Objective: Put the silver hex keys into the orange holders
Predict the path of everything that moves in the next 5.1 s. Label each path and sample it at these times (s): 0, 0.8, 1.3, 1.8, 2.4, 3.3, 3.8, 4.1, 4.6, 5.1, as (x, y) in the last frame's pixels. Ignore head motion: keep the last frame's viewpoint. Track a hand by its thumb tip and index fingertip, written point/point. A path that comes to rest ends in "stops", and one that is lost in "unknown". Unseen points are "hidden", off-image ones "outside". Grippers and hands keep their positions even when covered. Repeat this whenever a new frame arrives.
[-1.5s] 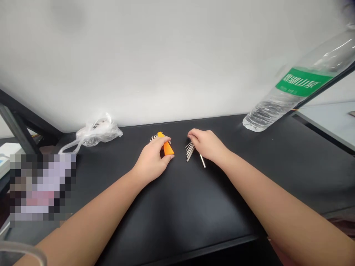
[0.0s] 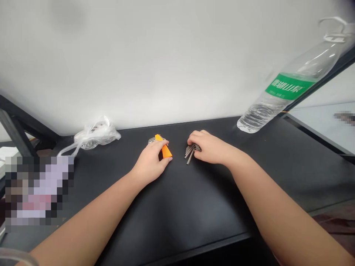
orange hex key holder: (166, 152) (165, 150) (164, 152) (165, 158) (165, 159) hidden hidden hidden hidden hidden
orange hex key holder: (159, 138) (159, 138) (159, 138) (159, 138) (159, 143) (175, 150) (176, 154) (172, 156) (168, 153) (168, 153)
bunch of silver hex keys: (191, 151) (180, 159) (180, 158) (182, 162) (176, 173) (188, 170) stops
bunch of silver hex keys: (152, 140) (152, 140) (152, 140) (152, 140) (156, 147) (169, 155) (180, 151) (181, 148) (196, 142) (201, 145)
left hand: (169, 157)/(169, 144) (167, 156)/(168, 140) (164, 157)/(169, 144) (166, 164)/(171, 149) (164, 149)/(156, 135) (178, 156)/(175, 141) (178, 159)/(174, 146) (175, 159)/(169, 156) (171, 156)/(168, 150) (172, 157)/(168, 150)
right hand: (197, 151)/(190, 148) (189, 161)/(189, 164) (189, 160)/(188, 161) (194, 164)/(188, 164) (177, 169)/(179, 167) (172, 135)/(177, 149) (174, 135)/(177, 152) (178, 132)/(186, 148) (191, 125)/(203, 135) (193, 129)/(202, 138)

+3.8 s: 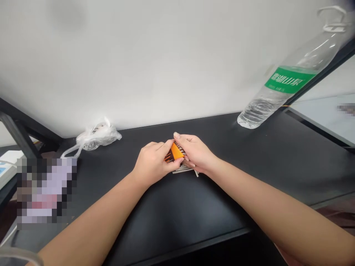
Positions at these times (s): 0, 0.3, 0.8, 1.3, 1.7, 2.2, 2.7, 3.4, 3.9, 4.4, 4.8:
orange hex key holder: (176, 152) (172, 154) (168, 151) stops
bunch of silver hex keys: (180, 149) (180, 146) (196, 139) (202, 142) (203, 140) (208, 138) (206, 137) (206, 137) (202, 136) (201, 137) (199, 137)
left hand: (178, 157)/(174, 145) (176, 157)/(169, 154) (171, 155)/(168, 148) stops
right hand: (173, 133)/(177, 150) (177, 130)/(185, 145) (191, 123)/(203, 133) (193, 127)/(203, 136) (194, 128)/(202, 135) (213, 122)/(214, 126) (213, 140)/(216, 140) (214, 138)/(218, 141) (215, 135)/(209, 133) (207, 135)/(196, 127) (203, 136)/(195, 132)

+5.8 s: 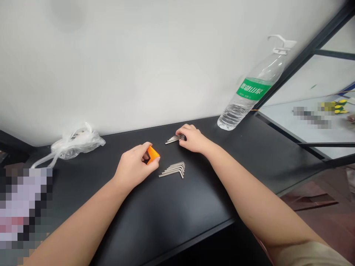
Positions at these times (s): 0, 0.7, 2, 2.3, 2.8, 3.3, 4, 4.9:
orange hex key holder: (153, 154) (147, 146) (151, 148) (149, 148) (150, 149) (155, 152) stops
silver hex key: hidden (173, 145) (159, 151) (149, 152) (149, 154) (152, 159) hidden hidden
left hand: (156, 159)/(154, 150) (150, 152)/(148, 136) (158, 154)/(151, 137) (155, 152)/(149, 136) (154, 154)/(152, 138) (157, 158)/(157, 143) (157, 163)/(156, 147) (155, 161)/(155, 142)
right hand: (182, 141)/(178, 137) (182, 144)/(179, 144) (168, 149)/(162, 147) (181, 139)/(178, 139) (178, 146)/(177, 147) (172, 148)/(167, 151) (181, 140)/(178, 140) (171, 146)/(170, 150)

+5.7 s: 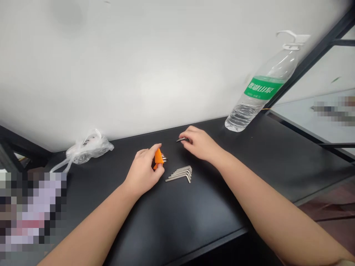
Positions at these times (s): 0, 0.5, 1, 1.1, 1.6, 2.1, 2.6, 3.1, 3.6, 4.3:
orange hex key holder: (159, 157) (159, 157) (159, 158) (160, 158) (161, 159) (160, 158) (162, 160) (164, 161) (163, 160) (166, 163)
silver hex key: hidden (183, 147) (166, 154) (167, 154) (167, 154) hidden hidden hidden hidden hidden
left hand: (159, 164)/(162, 147) (159, 164)/(161, 147) (159, 165)/(163, 148) (159, 165)/(163, 148) (162, 165)/(165, 153) (161, 164)/(162, 149) (162, 165)/(164, 152) (163, 167)/(167, 156) (162, 166)/(166, 152) (164, 169)/(169, 156)
right hand: (184, 143)/(179, 141) (189, 150)/(189, 151) (174, 155)/(173, 159) (174, 155)/(172, 158) (172, 156)/(167, 156) (189, 145)/(185, 145) (178, 156)/(176, 158) (175, 156)/(169, 159) (179, 152)/(170, 157) (177, 156)/(170, 162)

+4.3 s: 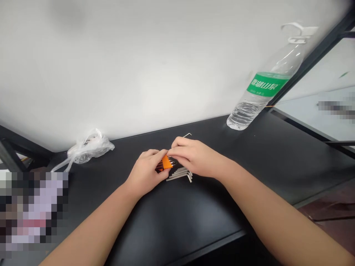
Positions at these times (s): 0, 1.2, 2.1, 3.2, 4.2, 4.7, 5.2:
small silver hex key: (187, 135) (187, 135) (184, 140) (168, 152) (166, 155) hidden hidden
left hand: (165, 168)/(170, 155) (166, 164)/(163, 148) (163, 165)/(162, 150) (164, 165)/(167, 154) (166, 166)/(167, 158) (167, 165)/(169, 150) (165, 163)/(165, 147)
right hand: (178, 156)/(171, 161) (165, 151)/(172, 160) (187, 141)/(184, 142) (172, 151)/(169, 156) (169, 155)/(166, 157) (170, 152)/(172, 151) (184, 137)/(182, 133)

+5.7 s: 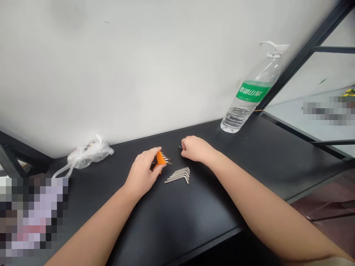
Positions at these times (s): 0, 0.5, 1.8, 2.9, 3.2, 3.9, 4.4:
orange hex key holder: (157, 167) (157, 167) (157, 167) (157, 167) (157, 167) (158, 169) (159, 157)
orange hex key holder: (161, 158) (161, 159) (164, 162) (148, 154) (149, 153) (147, 151) (147, 151)
small silver hex key: (180, 147) (164, 152) (168, 152) hidden hidden hidden hidden
large silver hex key: hidden hidden hidden (175, 179) (173, 182) (170, 175) (171, 161)
left hand: (161, 164)/(161, 149) (162, 164)/(163, 151) (162, 165)/(165, 154) (149, 159)/(147, 143) (148, 161)/(151, 149) (157, 175)/(158, 165) (157, 162)/(156, 155)
right hand: (185, 152)/(185, 152) (171, 154)/(170, 159) (171, 155)/(169, 161) (180, 171)/(183, 171) (188, 180)/(187, 181) (186, 172)/(186, 177) (182, 160)/(183, 165)

